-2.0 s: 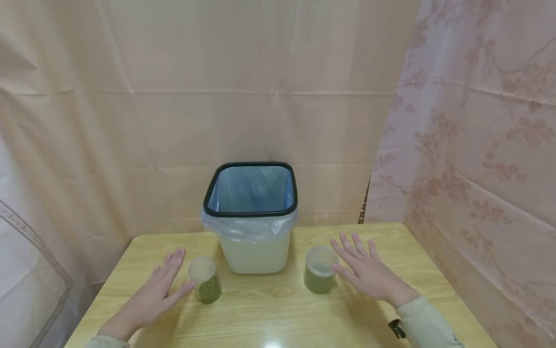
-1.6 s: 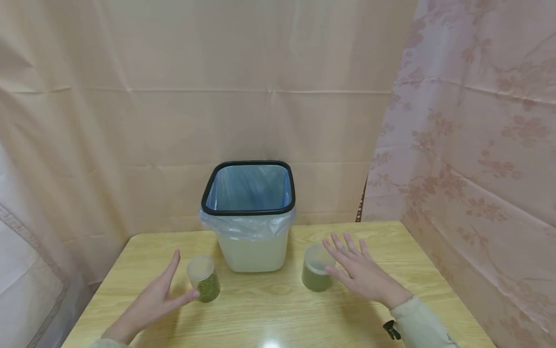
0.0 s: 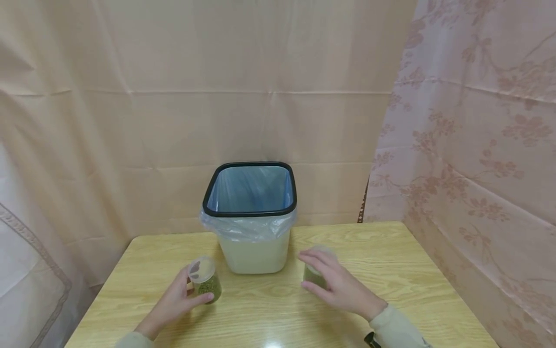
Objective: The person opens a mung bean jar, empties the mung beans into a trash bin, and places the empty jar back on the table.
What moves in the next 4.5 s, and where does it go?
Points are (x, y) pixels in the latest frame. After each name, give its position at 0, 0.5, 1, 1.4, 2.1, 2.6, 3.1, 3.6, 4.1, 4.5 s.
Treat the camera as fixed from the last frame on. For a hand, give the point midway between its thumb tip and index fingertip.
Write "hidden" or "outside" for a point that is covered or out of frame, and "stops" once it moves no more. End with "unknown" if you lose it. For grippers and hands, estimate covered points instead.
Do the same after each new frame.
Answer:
small clear jar of mung beans: (206, 282) (207, 283) (207, 283) (207, 284) (210, 285) (214, 289) (219, 290) (229, 290) (238, 285) (245, 286)
clear round jar lid: (202, 270) (204, 270) (203, 271) (204, 271) (206, 273) (209, 276) (216, 279) (228, 279) (238, 274) (246, 275)
left hand: (208, 276) (210, 278) (210, 278) (211, 279) (215, 280) (219, 283) (224, 286) (234, 289) (242, 285) (248, 286)
right hand: (300, 269) (297, 274) (292, 276) (291, 277) (290, 278) (289, 277) (288, 280) (286, 281) (280, 276) (274, 276)

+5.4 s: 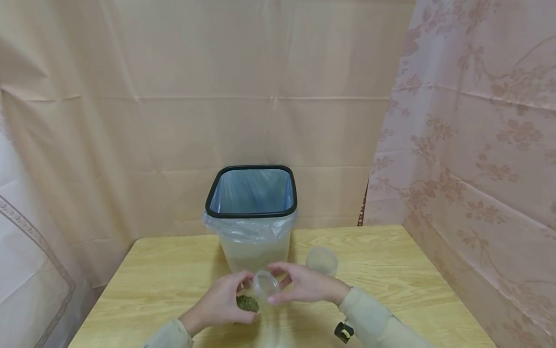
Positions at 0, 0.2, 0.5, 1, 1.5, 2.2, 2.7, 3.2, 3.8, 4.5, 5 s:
clear round jar lid: (266, 284) (270, 286) (272, 287) (271, 290) (273, 291) (275, 290) stops
right hand: (270, 282) (269, 283) (267, 289) (267, 291) (268, 292) (270, 292) stops

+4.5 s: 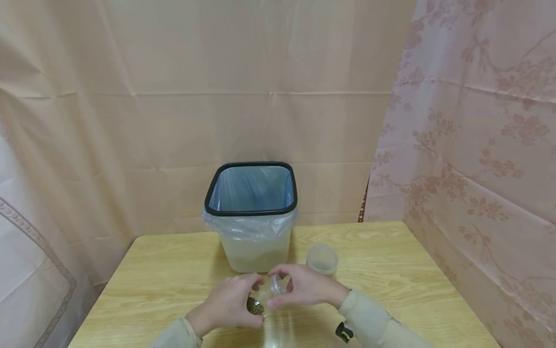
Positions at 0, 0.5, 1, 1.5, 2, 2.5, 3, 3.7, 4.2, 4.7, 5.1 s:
small clear jar of mung beans: (259, 302) (258, 301) (258, 305) (258, 307) (257, 311) (257, 311) (260, 303) (259, 306) (257, 310) (256, 315) (260, 311)
clear round jar lid: (278, 288) (279, 288) (280, 291) (279, 292) (280, 294) (280, 294) (280, 291) (280, 294) (279, 294) (278, 298) (281, 300)
left hand: (264, 301) (265, 301) (265, 304) (265, 308) (265, 311) (265, 313) (265, 305) (265, 309) stops

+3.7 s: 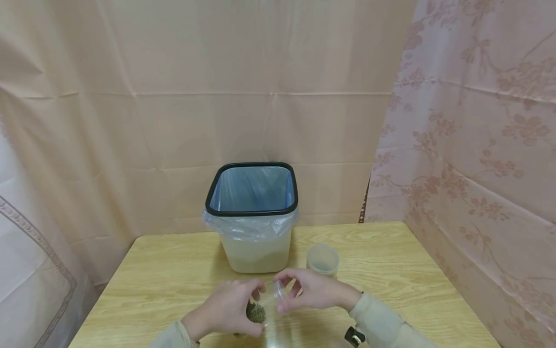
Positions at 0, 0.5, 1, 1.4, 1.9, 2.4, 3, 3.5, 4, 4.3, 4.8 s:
small clear jar of mung beans: (260, 306) (258, 310) (257, 315) (260, 311) (260, 311) (260, 311) (259, 312) (259, 314) (259, 314) (258, 316) (251, 314)

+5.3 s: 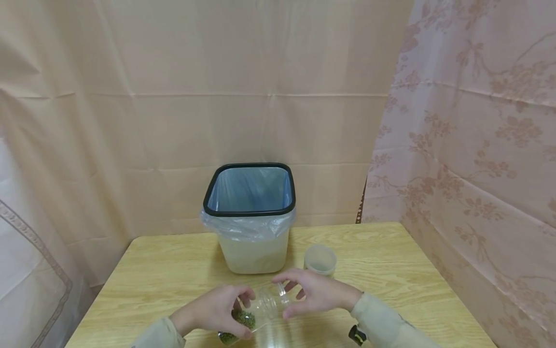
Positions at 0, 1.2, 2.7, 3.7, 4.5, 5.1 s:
clear round jar lid: (284, 297) (281, 304) (282, 302) (282, 308) stops
left hand: (254, 316) (252, 317) (249, 315) (249, 316) (251, 316) (250, 304)
right hand: (279, 295) (279, 306) (282, 302) (286, 309) (286, 310) (281, 295)

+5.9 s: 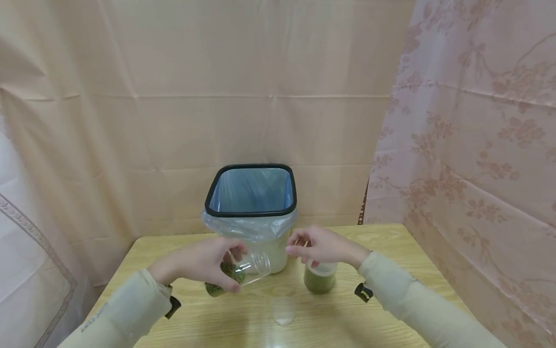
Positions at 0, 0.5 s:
small clear jar of mung beans: (238, 272) (232, 243)
left hand: (245, 270) (240, 244)
right hand: (289, 251) (292, 218)

